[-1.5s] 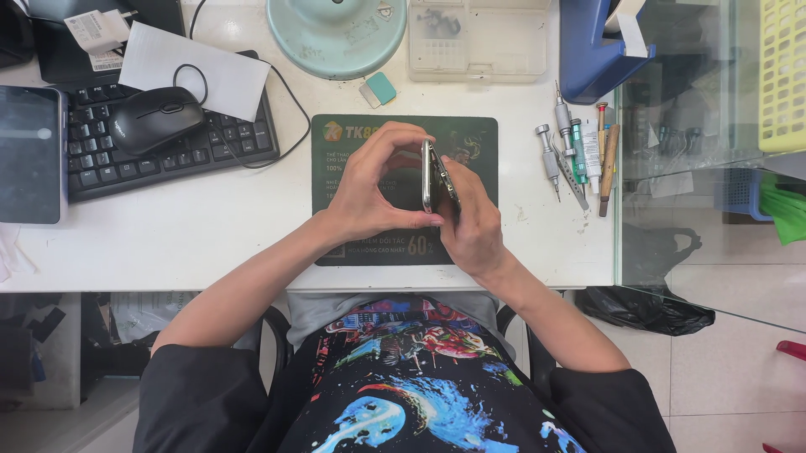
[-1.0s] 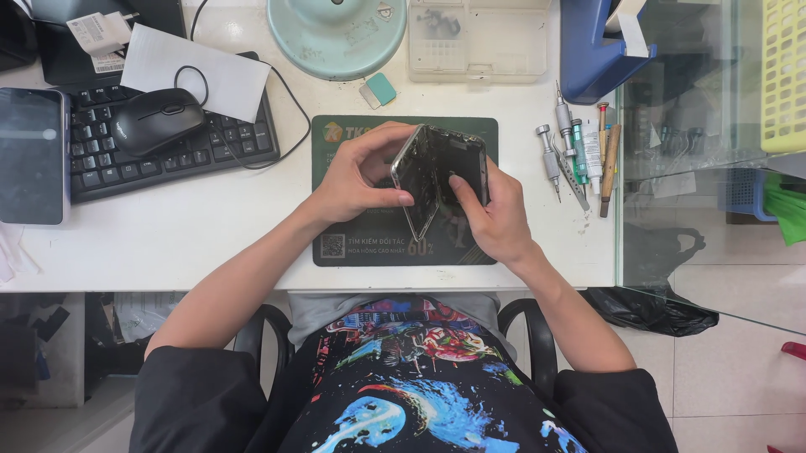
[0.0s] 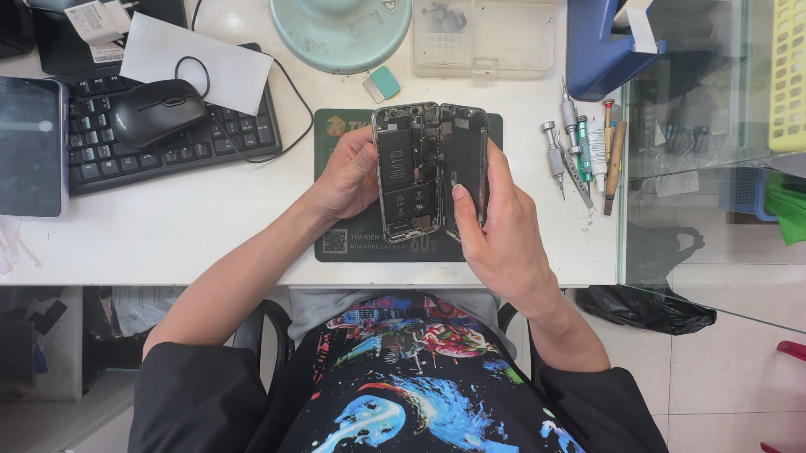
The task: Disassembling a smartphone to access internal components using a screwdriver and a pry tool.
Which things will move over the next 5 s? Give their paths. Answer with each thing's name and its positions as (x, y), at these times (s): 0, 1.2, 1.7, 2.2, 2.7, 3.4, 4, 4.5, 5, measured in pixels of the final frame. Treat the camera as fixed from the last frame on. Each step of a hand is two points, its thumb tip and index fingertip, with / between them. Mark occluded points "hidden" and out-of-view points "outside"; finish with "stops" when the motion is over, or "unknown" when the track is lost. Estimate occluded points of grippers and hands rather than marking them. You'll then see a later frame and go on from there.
black smartphone: (431, 171) (430, 165) (433, 158) (438, 162) (421, 178) (428, 189) (431, 189) (432, 195) (445, 193)
left hand: (377, 144)/(406, 148) (373, 133)/(407, 147) (377, 124)/(407, 138) (393, 142)/(419, 117) (424, 209)/(415, 133) (417, 222)/(409, 131) (414, 222)/(407, 135) (404, 221)/(411, 166) (416, 214)/(432, 168)
right hand: (466, 187)/(471, 134) (465, 179)/(464, 130) (468, 173)/(464, 130) (470, 174)/(466, 133) (433, 207)/(432, 155) (447, 225)/(444, 161) (459, 232)/(459, 168) (468, 229)/(465, 170) (483, 210)/(461, 170)

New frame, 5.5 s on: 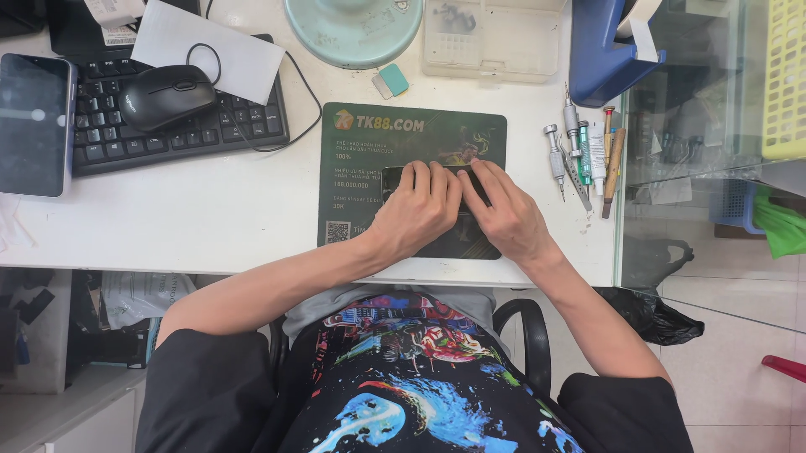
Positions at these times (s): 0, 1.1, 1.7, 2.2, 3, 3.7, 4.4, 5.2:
left hand: (435, 189)/(441, 172) (405, 230)/(407, 174) (400, 232)/(401, 176) (403, 237)/(406, 175) (412, 223)/(419, 159) (403, 219)/(413, 141) (418, 219)/(410, 133) (410, 216)/(419, 128)
right hand: (470, 185)/(461, 174) (456, 232)/(453, 163) (442, 229)/(455, 170) (443, 228)/(458, 173) (446, 211)/(456, 165) (465, 158)/(460, 146) (624, 138)/(613, 128) (559, 141)/(568, 133)

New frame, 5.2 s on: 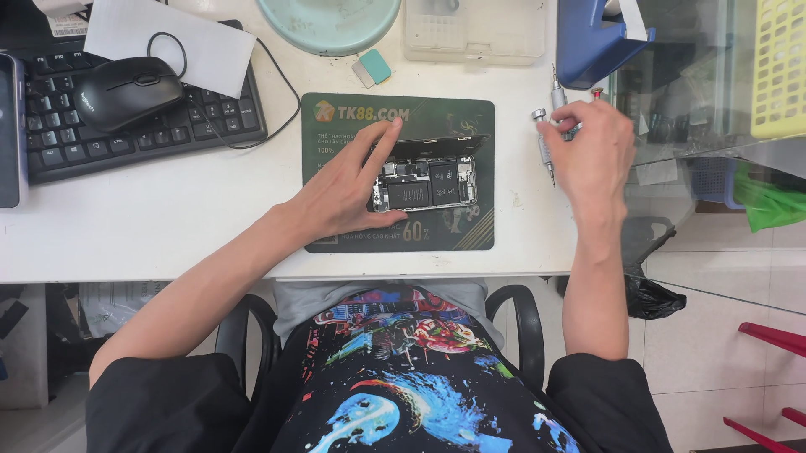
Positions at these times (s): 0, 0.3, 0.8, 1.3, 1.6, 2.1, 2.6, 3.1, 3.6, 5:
silver precision screwdriver: (559, 101) (562, 101) (591, 80) (559, 101) (534, 151) (509, 160) (465, 162) (460, 162) (443, 171) (442, 179)
left hand: (400, 210)/(406, 118) (399, 209)/(407, 119) (407, 212)/(398, 126) (406, 213)/(398, 126) (403, 209)/(405, 118) (405, 210)/(414, 123) (411, 210)/(416, 124) (410, 212)/(417, 123) (410, 212)/(417, 124) (424, 202)/(411, 129)
right hand: (549, 125)/(557, 116) (566, 120)/(572, 107) (593, 67)/(588, 88) (567, 86)/(545, 108) (536, 136)/(529, 145) (499, 166)/(509, 146) (458, 169)/(489, 119) (454, 170)/(472, 130) (433, 171)/(448, 156) (443, 184)/(430, 145)

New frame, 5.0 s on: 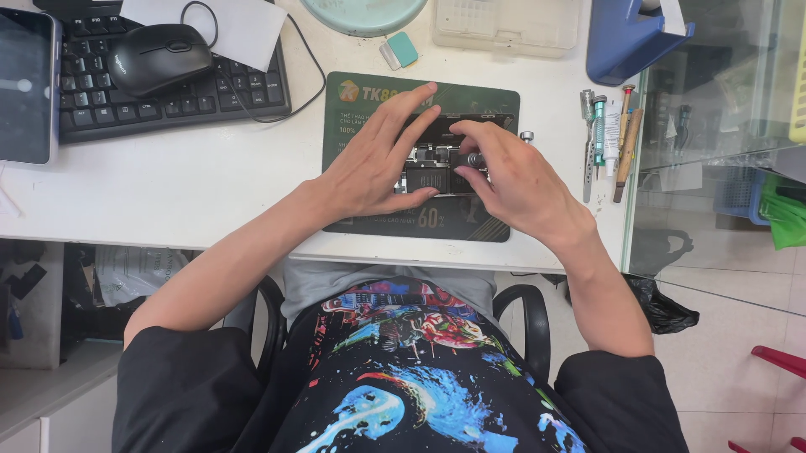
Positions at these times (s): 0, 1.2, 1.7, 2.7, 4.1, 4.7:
silver precision screwdriver: (467, 160) (493, 131) (472, 143) (442, 151) (495, 128) (476, 131)
left hand: (444, 187)/(438, 110) (428, 146)/(418, 145) (426, 145)/(418, 143) (425, 149)/(414, 148) (430, 154)/(417, 149) (432, 153)/(418, 147)
right hand: (465, 170)/(456, 128) (479, 136)/(509, 83) (459, 151)/(470, 100) (445, 155)/(445, 156) (480, 138)/(506, 82) (461, 143)/(481, 88)

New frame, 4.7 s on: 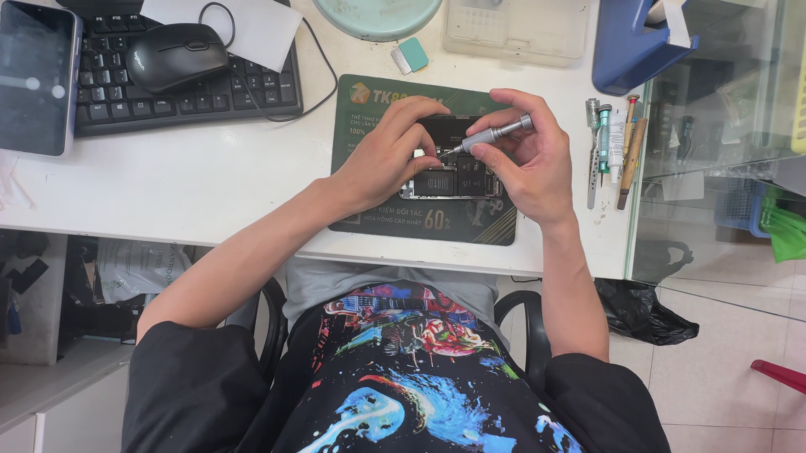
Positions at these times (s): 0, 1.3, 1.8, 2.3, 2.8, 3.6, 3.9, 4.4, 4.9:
black smartphone: (452, 170) (444, 172) (435, 179) (434, 179) (436, 176) (447, 173) (449, 170) (449, 171) (441, 174)
silver precision screwdriver: (486, 136) (466, 150) (446, 158) (436, 154) (447, 156) (468, 154) (497, 135) (481, 141) (459, 145)
left hand: (441, 157)/(428, 150) (434, 149)/(426, 147) (433, 149)/(423, 147) (431, 151)/(422, 148) (431, 151)/(422, 148) (431, 149)/(423, 149) (430, 150)/(421, 151) (435, 151)/(425, 149) (429, 145)/(422, 146)
right hand: (471, 147)/(492, 94) (454, 161)/(454, 116) (435, 157)/(454, 165) (437, 160)/(438, 149) (443, 165)/(435, 136) (458, 165)/(455, 101) (481, 145)/(512, 78) (467, 152)/(490, 81) (449, 154)/(457, 107)

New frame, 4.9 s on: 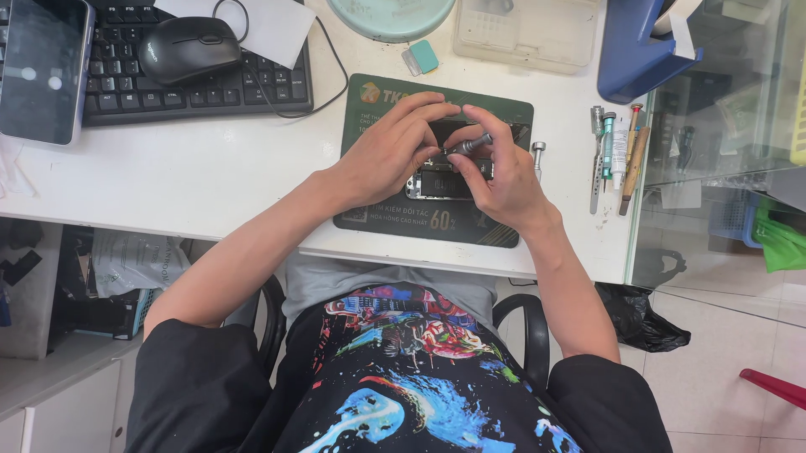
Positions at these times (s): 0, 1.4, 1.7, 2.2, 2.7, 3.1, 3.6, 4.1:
silver precision screwdriver: (469, 146) (446, 159) (450, 157) (453, 159) (500, 132) (493, 131) (460, 154) (454, 153)
right hand: (457, 155)/(468, 108) (444, 166)/(446, 156) (447, 164)/(449, 144) (459, 170)/(444, 138) (484, 140)/(519, 84) (479, 136)/(510, 86) (450, 161)/(462, 117) (443, 162)/(450, 122)

